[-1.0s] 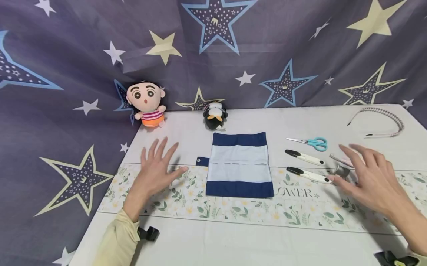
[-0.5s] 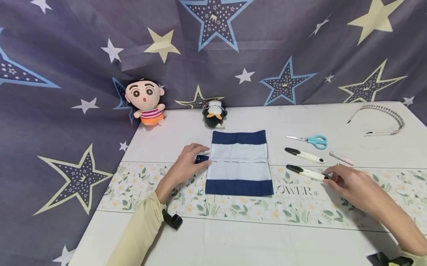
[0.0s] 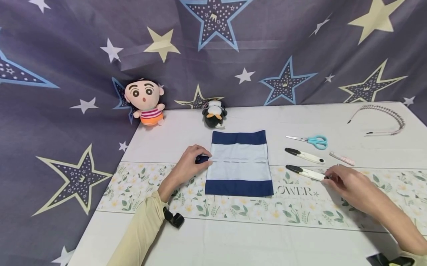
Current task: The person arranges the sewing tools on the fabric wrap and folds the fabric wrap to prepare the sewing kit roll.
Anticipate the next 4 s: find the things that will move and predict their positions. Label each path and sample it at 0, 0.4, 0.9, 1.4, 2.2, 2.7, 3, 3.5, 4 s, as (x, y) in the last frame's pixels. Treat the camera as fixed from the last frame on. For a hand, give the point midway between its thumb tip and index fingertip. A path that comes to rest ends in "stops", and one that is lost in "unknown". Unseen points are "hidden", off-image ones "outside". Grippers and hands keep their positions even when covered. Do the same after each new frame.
white thread snips with black cap: (308, 173) (307, 171) (308, 165) (305, 159) (291, 144) (275, 142) (265, 142) (252, 140) (244, 143)
right hand: (319, 179) (320, 174) (321, 163) (317, 150) (299, 132) (281, 128) (271, 126) (256, 126) (247, 127)

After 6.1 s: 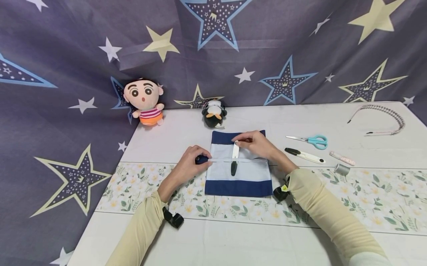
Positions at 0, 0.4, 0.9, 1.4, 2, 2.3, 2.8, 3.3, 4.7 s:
right hand: (230, 142) (230, 144) (229, 146) (229, 148) (230, 147) (237, 145) (266, 142) (295, 146) (316, 161)

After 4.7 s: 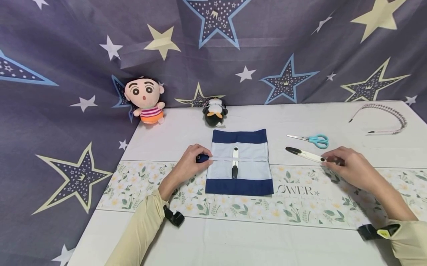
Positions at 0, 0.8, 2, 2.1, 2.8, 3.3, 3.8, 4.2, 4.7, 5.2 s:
white thread snips with black cap: (306, 154) (305, 155) (301, 147) (301, 147) (290, 141) (270, 138) (252, 137) (243, 139) (237, 141) (235, 141)
left hand: (208, 159) (208, 159) (212, 160) (213, 160) (219, 161) stops
right hand: (317, 160) (316, 161) (313, 145) (312, 144) (301, 136) (280, 130) (260, 128) (249, 128) (240, 128) (235, 127)

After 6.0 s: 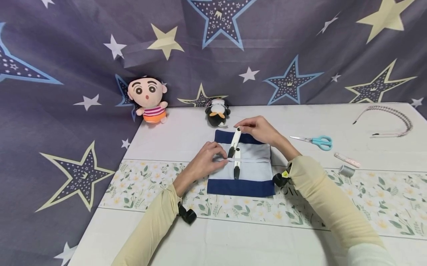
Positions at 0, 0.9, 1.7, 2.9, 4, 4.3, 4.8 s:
white thread snips with black cap: (235, 142) (232, 146) (231, 149) (230, 154) (230, 157) (230, 158) (229, 161)
right hand: (234, 127) (231, 131) (229, 135) (227, 141) (227, 144) (226, 145) (225, 147)

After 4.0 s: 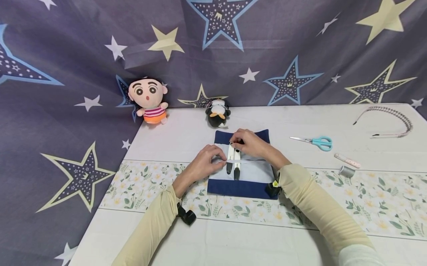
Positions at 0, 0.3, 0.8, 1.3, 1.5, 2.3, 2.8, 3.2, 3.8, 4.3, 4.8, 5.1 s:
left hand: (222, 162) (222, 161) (222, 161) (222, 162) (222, 162) (222, 161) (222, 161) (213, 160) (209, 160) stops
right hand: (227, 144) (226, 146) (225, 148) (224, 150) (224, 150) (223, 149) (229, 143) (253, 136) (297, 134) (322, 137) (324, 139) (322, 140)

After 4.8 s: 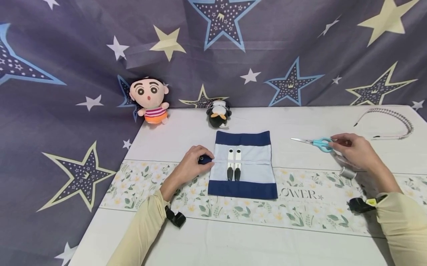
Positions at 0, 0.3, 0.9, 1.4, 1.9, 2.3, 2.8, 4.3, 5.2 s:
scissors with turquoise handles: (314, 143) (314, 143) (314, 142) (315, 141) (312, 137) (308, 135) (297, 134) (262, 145) (257, 149)
right hand: (325, 140) (323, 141) (323, 140) (324, 136) (323, 131) (317, 127) (304, 126) (265, 130) (254, 133)

